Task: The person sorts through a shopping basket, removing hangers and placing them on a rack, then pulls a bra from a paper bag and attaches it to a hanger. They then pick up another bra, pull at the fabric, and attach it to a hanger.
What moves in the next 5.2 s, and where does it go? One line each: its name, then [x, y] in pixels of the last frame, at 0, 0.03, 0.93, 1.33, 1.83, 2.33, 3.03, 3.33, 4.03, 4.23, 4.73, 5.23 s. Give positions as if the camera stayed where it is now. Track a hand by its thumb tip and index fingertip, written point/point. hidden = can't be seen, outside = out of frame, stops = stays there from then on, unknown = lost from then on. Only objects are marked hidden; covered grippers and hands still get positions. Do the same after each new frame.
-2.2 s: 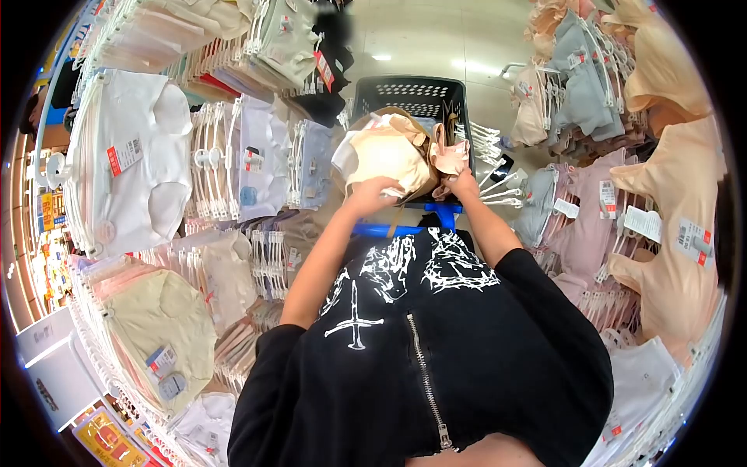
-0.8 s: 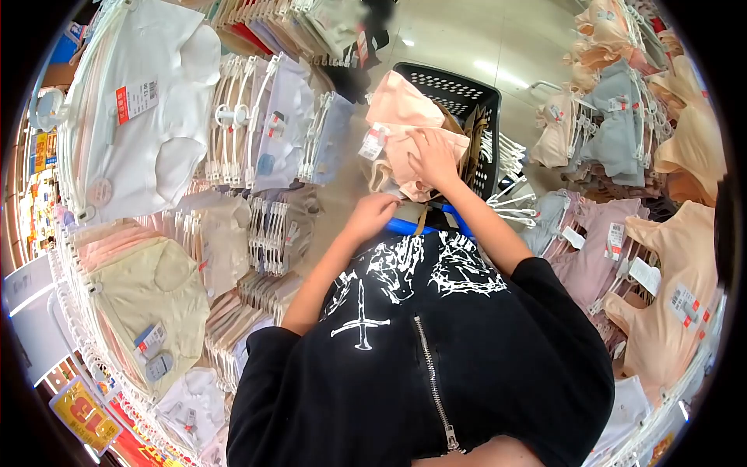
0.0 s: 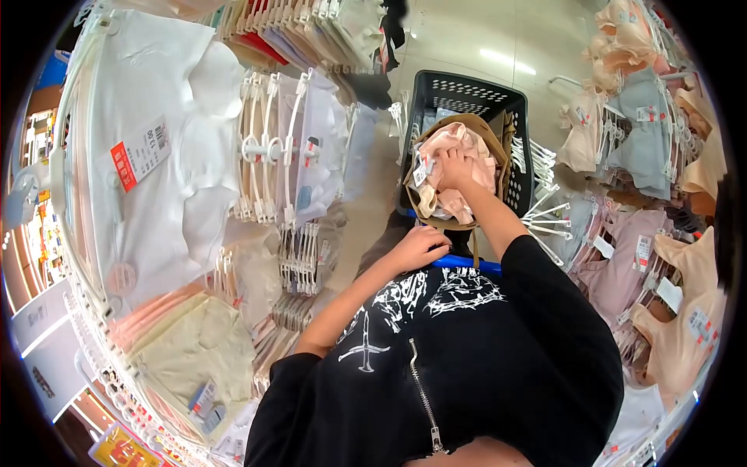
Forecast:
pink bra: [458, 167] [457, 168] [467, 180] stops
left hand: [447, 252]/[445, 249] [445, 253]/[443, 250] [335, 270]/[333, 267] [346, 261]/[346, 258] [353, 261]/[354, 258] [353, 260]/[354, 256] [356, 255]/[357, 253] [359, 255]/[360, 253] [360, 250]/[361, 249] [359, 251]/[360, 249] [383, 256]/[384, 251] [414, 253]/[416, 247]
right hand: [442, 188]/[438, 154] [442, 188]/[438, 154] [508, 303]/[512, 298] [518, 262]/[520, 257] [523, 265]/[524, 259] [529, 269]/[529, 263] [531, 276]/[530, 269] [532, 278]/[531, 272] [532, 284]/[530, 278] [531, 285]/[529, 280] [550, 267]/[547, 264] [504, 272]/[502, 263]

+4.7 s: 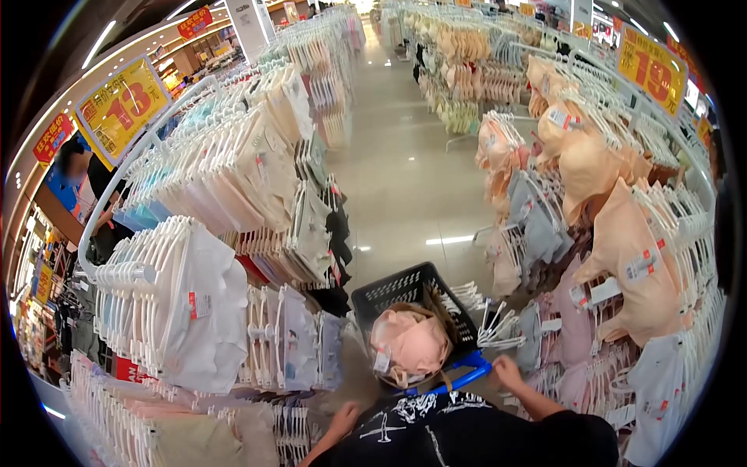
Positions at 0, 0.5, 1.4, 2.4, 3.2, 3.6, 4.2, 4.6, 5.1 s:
pink bra: [409, 341] [409, 341] [397, 322] [349, 304] [374, 347] [392, 315] [474, 401] [485, 445] outside
white plastic clip hanger: hidden hidden hidden [477, 359] [479, 355] [511, 351] [544, 381] [572, 397] hidden
left hand: [357, 408]/[358, 406] [380, 398]/[381, 394] [394, 321]/[397, 313] [323, 332]/[315, 332] [363, 367]/[356, 369] [376, 328]/[371, 329] [465, 431]/[476, 425] outside/[489, 466] outside
right hand: [496, 364]/[493, 364] [453, 383]/[449, 379] [405, 377]/[418, 372] [484, 367]/[489, 359] [492, 355]/[496, 355] [532, 363]/[534, 365] [527, 445]/[524, 435] [545, 455]/[545, 448] unknown

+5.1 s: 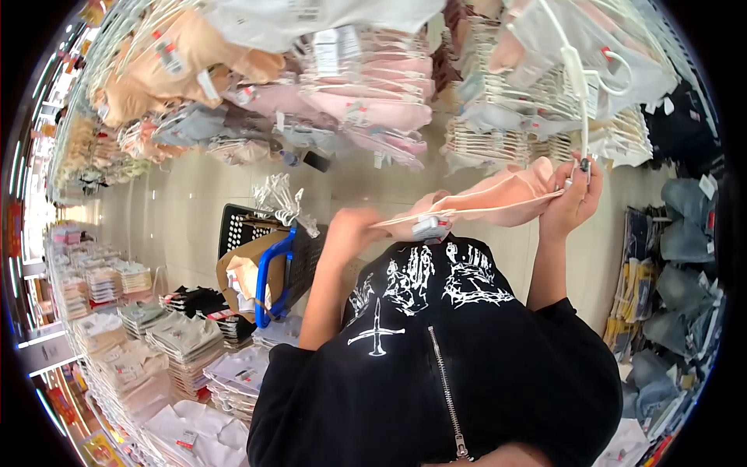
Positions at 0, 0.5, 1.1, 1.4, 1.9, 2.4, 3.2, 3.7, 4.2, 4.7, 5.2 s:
pink bra: [479, 204] [479, 209] [471, 225] [459, 231] [462, 234] [465, 248] [477, 256] [499, 258] [526, 261] [518, 259] [504, 264]
white plastic clip hanger: [573, 70] [537, 162] [503, 197] [491, 203] [503, 229] [501, 228] [515, 235] [533, 246] [554, 264] [548, 262] [535, 271]
left hand: [381, 234]/[382, 226] [379, 174]/[373, 168] [414, 180]/[405, 169] [404, 189]/[391, 180] [452, 215]/[454, 203] [454, 225]/[453, 217] [466, 232]/[466, 223] [494, 240]/[496, 230] [527, 240]/[528, 231] [521, 240]/[522, 227] [508, 261]/[513, 252]
right hand: [582, 167]/[575, 153] [590, 214]/[580, 211] [552, 229]/[539, 237] [542, 230]/[530, 235] [556, 217]/[555, 206] [479, 222]/[472, 204] [499, 224]/[494, 214] [523, 230]/[518, 224] [542, 245]/[538, 239] [532, 246]/[526, 241] [526, 241]/[511, 238]

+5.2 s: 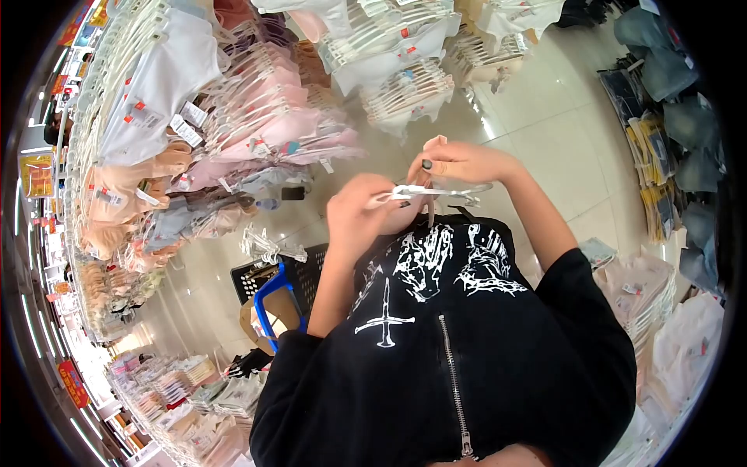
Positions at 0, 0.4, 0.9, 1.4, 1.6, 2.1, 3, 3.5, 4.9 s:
pink bra: [406, 204] [365, 194] [368, 188] [377, 178] [378, 180] [371, 181] [425, 186] [420, 189] [420, 165]
white plastic clip hanger: [438, 193] [412, 173] [366, 154] [358, 148] [360, 153] [349, 155] [365, 191] [361, 200] [417, 126]
left hand: [396, 200]/[388, 188] [314, 177]/[305, 168] [272, 176]/[266, 171] [280, 178]/[277, 173] [282, 174]/[279, 169] [288, 183]/[284, 179] [390, 168]/[389, 160] [388, 166]/[386, 165] [325, 171]/[331, 164]
right hand: [426, 165]/[417, 172] [441, 183]/[441, 172] [449, 178]/[454, 170] [456, 164]/[450, 153] [456, 174]/[449, 160] [434, 164]/[434, 157] [426, 169]/[419, 164] [429, 166]/[416, 158] [502, 136]/[498, 131]

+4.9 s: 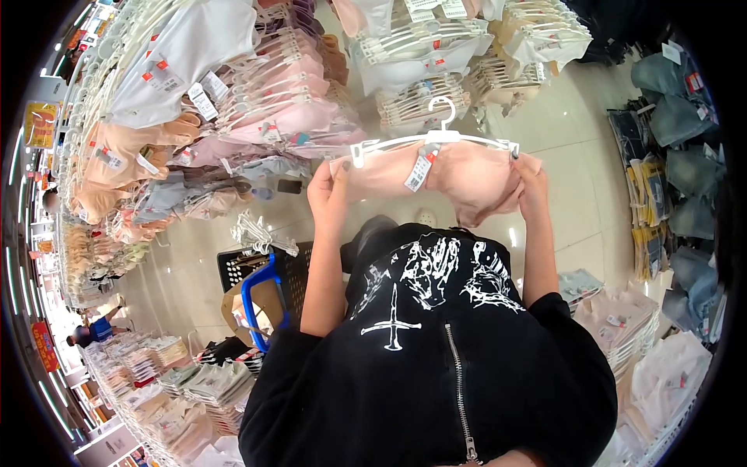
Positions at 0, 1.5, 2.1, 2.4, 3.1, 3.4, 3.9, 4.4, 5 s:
pink bra: [438, 175] [453, 173] [440, 163] [435, 151] [476, 191] [461, 199] [408, 209] [298, 227] [245, 283]
white plastic clip hanger: [441, 137] [493, 173] [460, 143] [429, 119] [430, 175] [412, 181] [360, 205] [263, 199] [213, 256]
left hand: [345, 166]/[352, 160] [435, 144]/[435, 129] [373, 130]/[376, 121] [344, 129]/[349, 122] [468, 169]/[473, 161] [456, 173]/[456, 164] [393, 186]/[394, 179] [238, 256]/[230, 245] [205, 309]/[205, 305]
right hand: [517, 160]/[513, 155] [465, 160]/[462, 153] [539, 154]/[547, 140] [515, 168]/[511, 161] [490, 181]/[485, 168] [477, 183]/[473, 169] [410, 197]/[410, 190] [337, 159]/[335, 161] [254, 203]/[257, 202]

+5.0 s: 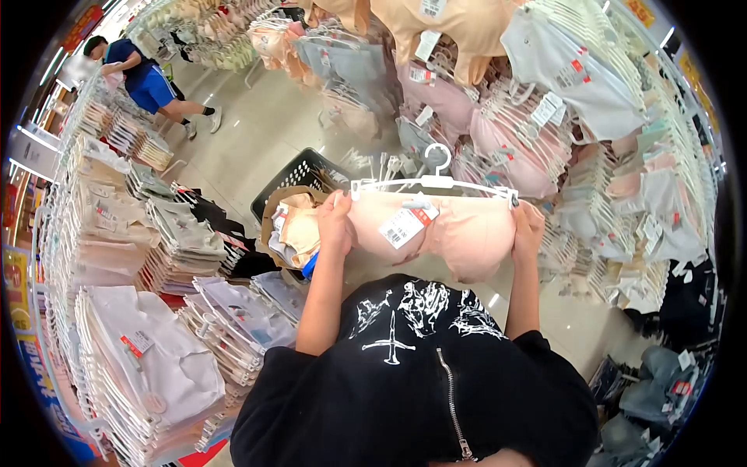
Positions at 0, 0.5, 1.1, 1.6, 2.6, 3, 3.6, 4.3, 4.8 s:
pink bra: [432, 231] [467, 245] [477, 257] [467, 225] [350, 188] [349, 193] [360, 201] [364, 195] [352, 190]
white plastic clip hanger: [435, 181] [465, 203] [472, 220] [485, 188] [358, 143] [357, 153] [370, 160] [367, 157] [357, 148]
left hand: [350, 195]/[350, 192] [385, 227]/[383, 225] [405, 249]/[399, 242] [424, 239]/[413, 214] [308, 187]/[304, 178] [309, 190]/[302, 182] [316, 186]/[314, 181] [322, 196]/[309, 187] [314, 192]/[302, 186]
right hand: [516, 205]/[511, 205] [528, 217]/[526, 218] [522, 225]/[517, 220] [525, 212]/[510, 209] [424, 159]/[427, 159] [419, 175]/[421, 175] [438, 181]/[438, 186] [435, 175]/[434, 175] [428, 167]/[427, 171]

